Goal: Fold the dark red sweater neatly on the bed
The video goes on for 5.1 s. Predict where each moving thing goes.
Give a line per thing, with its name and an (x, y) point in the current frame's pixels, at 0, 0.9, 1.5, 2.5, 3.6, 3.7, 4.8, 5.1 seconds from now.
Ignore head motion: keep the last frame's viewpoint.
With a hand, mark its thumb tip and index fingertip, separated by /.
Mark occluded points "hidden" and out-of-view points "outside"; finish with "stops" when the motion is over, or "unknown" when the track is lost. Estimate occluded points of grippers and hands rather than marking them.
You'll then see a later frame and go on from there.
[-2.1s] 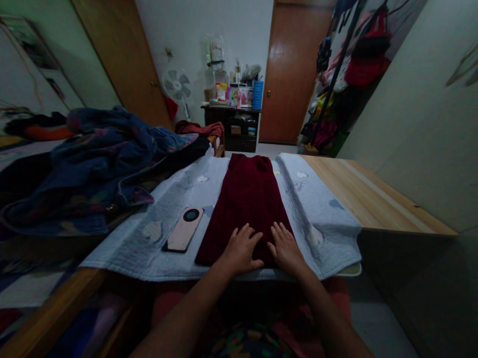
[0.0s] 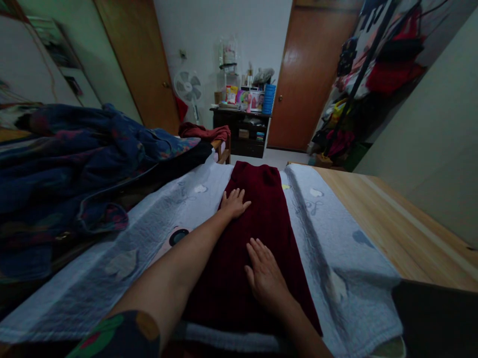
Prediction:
left hand: (250, 201)/(244, 191) (257, 203)/(258, 192) (253, 226)/(257, 215) (246, 269)/(247, 250) (248, 276)/(253, 257) stops
right hand: (248, 266)/(246, 245) (249, 267)/(246, 245) (252, 273)/(244, 258) (252, 278)/(245, 261) (254, 273)/(246, 255) (252, 274)/(246, 256) (275, 276)/(277, 259) (277, 276)/(277, 259)

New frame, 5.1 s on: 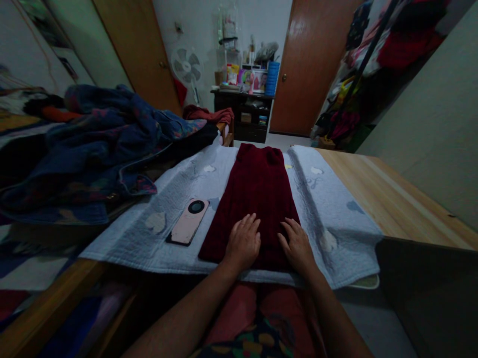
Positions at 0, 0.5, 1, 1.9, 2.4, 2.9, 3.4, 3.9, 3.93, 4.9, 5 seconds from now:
left hand: (258, 234)/(261, 221) (258, 234)/(261, 220) (256, 234)/(258, 218) (256, 234)/(256, 219) (244, 225)/(248, 217) stops
right hand: (280, 234)/(280, 223) (289, 231)/(287, 221) (263, 227)/(258, 217) unknown

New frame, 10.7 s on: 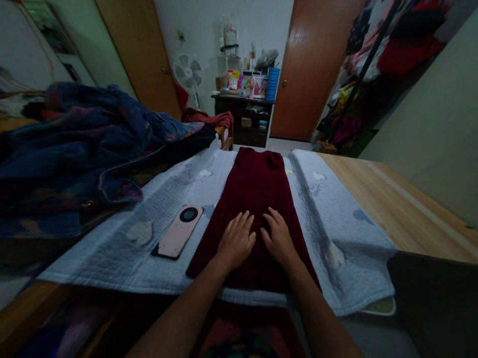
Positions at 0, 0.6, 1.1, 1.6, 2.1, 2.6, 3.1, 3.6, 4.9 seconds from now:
left hand: (252, 234)/(254, 217) (251, 235)/(253, 217) (252, 235)/(256, 218) (250, 234)/(252, 216) (248, 234)/(249, 218) (235, 234)/(236, 218) (232, 223)/(233, 213) (249, 218)/(251, 206) (251, 219)/(252, 205)
right hand: (264, 228)/(262, 213) (262, 232)/(261, 218) (270, 237)/(271, 222) (257, 232)/(254, 217) (257, 232)/(255, 217) (257, 231)/(254, 217) (257, 231)/(255, 217) (258, 231)/(255, 217) (260, 215)/(254, 203)

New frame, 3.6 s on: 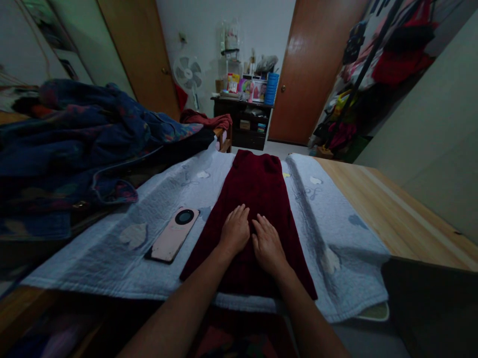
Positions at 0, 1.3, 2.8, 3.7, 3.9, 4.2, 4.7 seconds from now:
right hand: (255, 236)/(252, 221) (257, 218)/(251, 207) (258, 215)/(269, 203) (260, 217)/(269, 205) (261, 218)/(265, 205) (260, 218)/(262, 206) (260, 218)/(267, 206)

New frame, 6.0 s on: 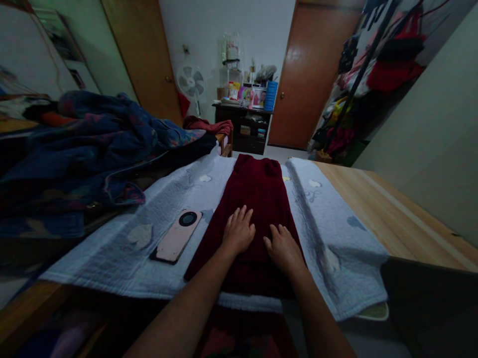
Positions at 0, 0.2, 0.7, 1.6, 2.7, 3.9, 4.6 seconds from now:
right hand: (265, 238)/(270, 227) (270, 235)/(273, 236) (263, 226)/(265, 212) (271, 219)/(275, 207) (261, 211)/(260, 199) (257, 215)/(258, 205) (257, 215)/(258, 205)

